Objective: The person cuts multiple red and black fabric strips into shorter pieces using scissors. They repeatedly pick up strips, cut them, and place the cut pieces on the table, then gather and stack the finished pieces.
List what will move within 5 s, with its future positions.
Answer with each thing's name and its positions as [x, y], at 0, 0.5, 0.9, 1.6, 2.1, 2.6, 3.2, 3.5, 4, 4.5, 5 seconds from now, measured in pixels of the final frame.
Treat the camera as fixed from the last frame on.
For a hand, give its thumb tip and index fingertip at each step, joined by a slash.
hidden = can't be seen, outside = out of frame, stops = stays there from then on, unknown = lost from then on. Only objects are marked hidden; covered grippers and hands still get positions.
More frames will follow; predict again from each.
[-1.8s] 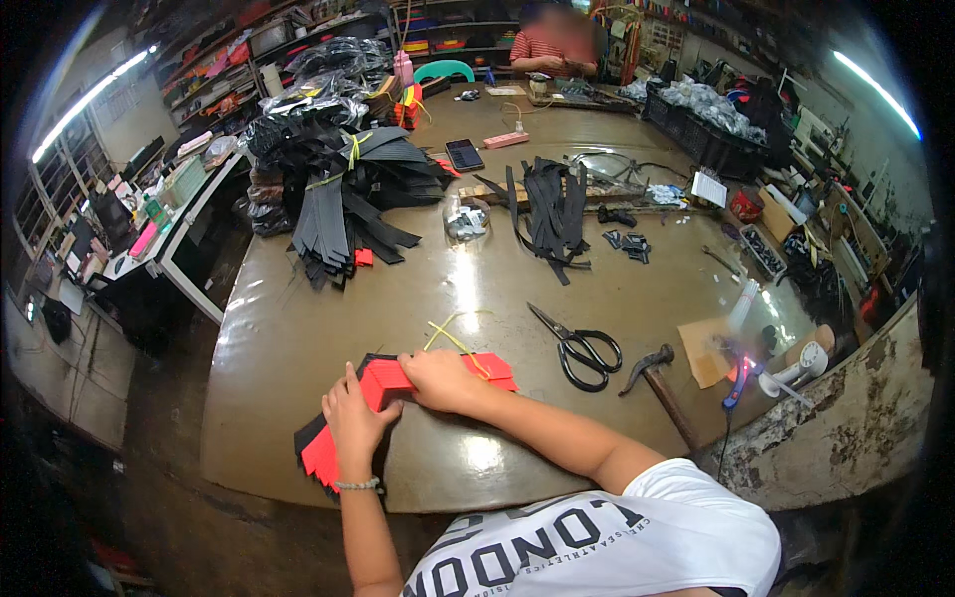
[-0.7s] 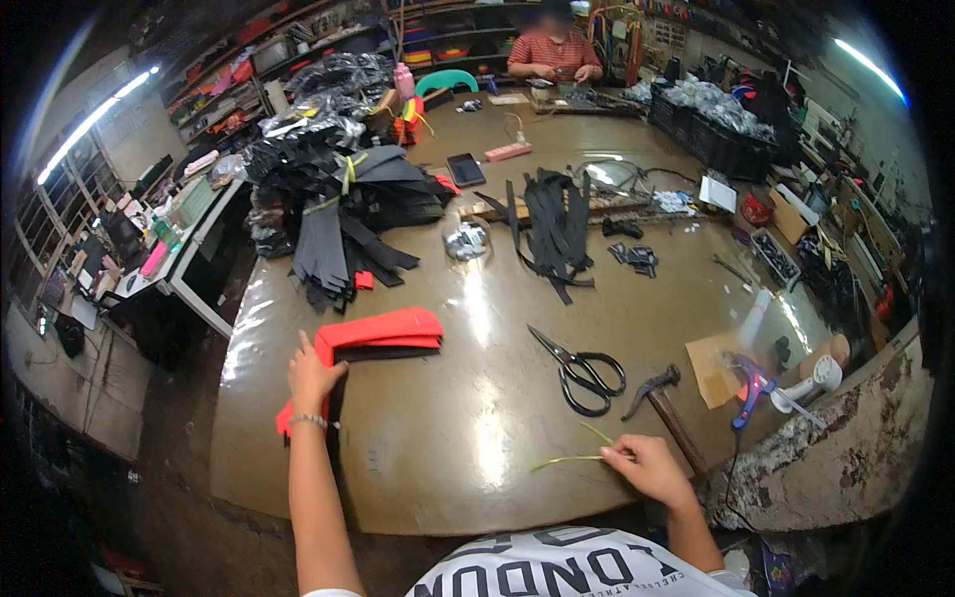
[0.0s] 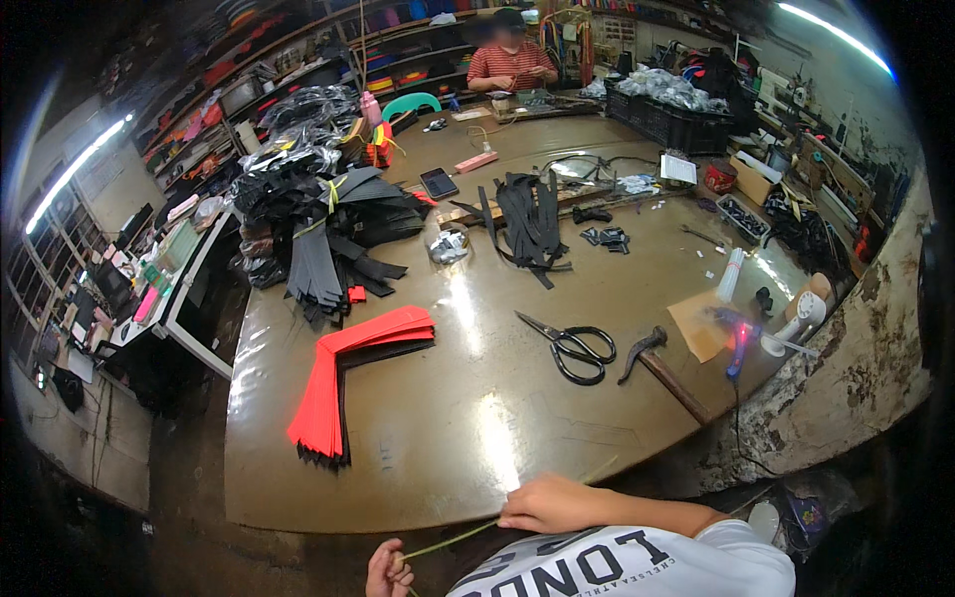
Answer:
yellow-green tie string: [449, 540] [479, 520] [411, 572] [381, 536] hidden hidden hidden hidden hidden hidden hidden
black-handled scissors: [566, 343] [566, 343] [566, 343] [566, 343] [566, 343] [566, 343] [566, 343] [566, 343] [566, 343] [572, 340] [649, 264]
left hand: [385, 549]/[402, 543] [399, 536]/[403, 553] [306, 581]/[288, 562] [274, 534]/[266, 524] [291, 541]/[291, 532] [287, 526]/[286, 519] [364, 546]/[362, 540] [303, 575]/[299, 572] [365, 465]/[364, 453] [529, 381]/[533, 374] [536, 370]/[539, 365]
right hand: [503, 526]/[511, 520] [547, 507]/[552, 504] [513, 538]/[514, 538] [477, 523]/[476, 529] [471, 539]/[467, 536] [451, 522]/[448, 501] [638, 445]/[648, 440] [655, 434]/[664, 433] [650, 450]/[656, 448] [585, 375]/[583, 353] [653, 276]/[660, 272]

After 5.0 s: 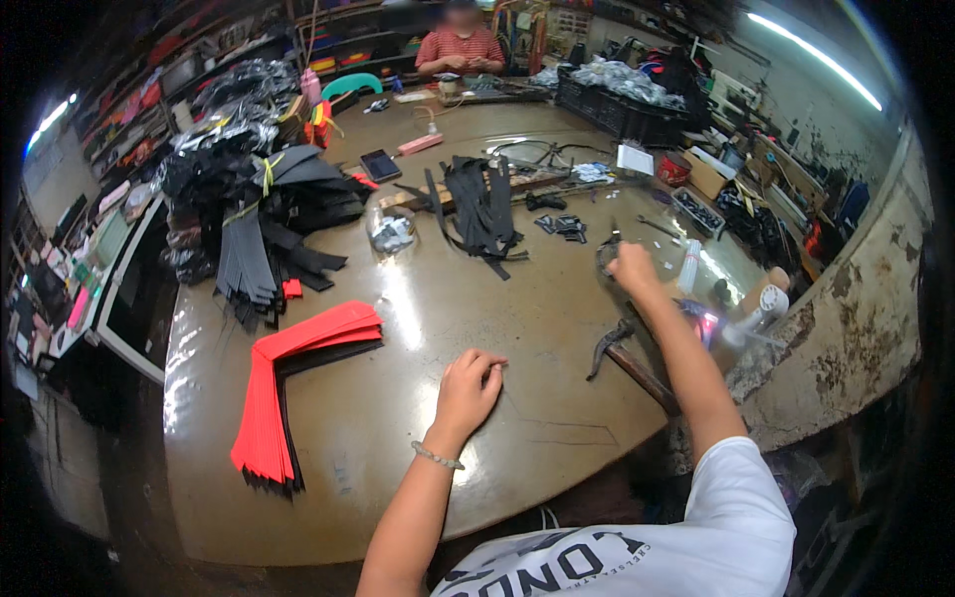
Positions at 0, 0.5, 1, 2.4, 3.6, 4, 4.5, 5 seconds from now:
black-handled scissors: [610, 254] [633, 254] stops
bunch of narrow black fabric strips: [482, 207] [482, 207] [482, 207] [482, 202] [484, 198] [491, 227] [487, 240] [488, 245]
single black fabric strip: hidden [464, 246] [476, 133] hidden hidden hidden hidden hidden
right hand: [612, 266]/[618, 262] [501, 263]/[515, 259] [462, 55]/[463, 65] [484, 223]/[497, 211] [479, 219]/[496, 208] [526, 259]/[530, 246] [500, 279]/[519, 268] [626, 381]/[640, 357]

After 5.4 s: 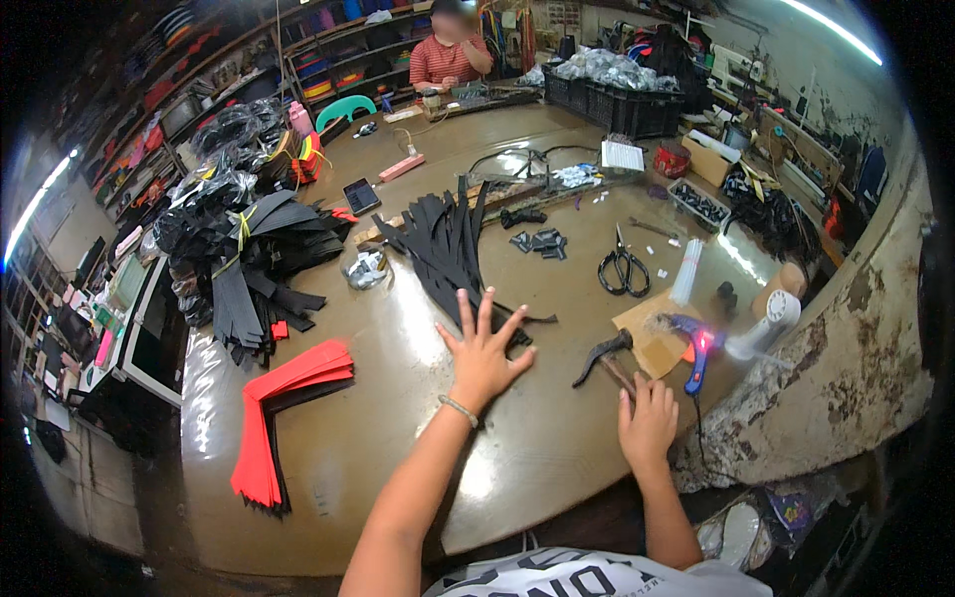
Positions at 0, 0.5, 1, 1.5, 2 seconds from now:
bunch of narrow black fabric strips: [451, 269] [445, 247] [446, 248] [447, 257] [447, 257]
left hand: [530, 353]/[522, 313] [482, 315]/[484, 289] [518, 329]/[515, 310] [408, 352]/[411, 340] [352, 254]/[346, 254]

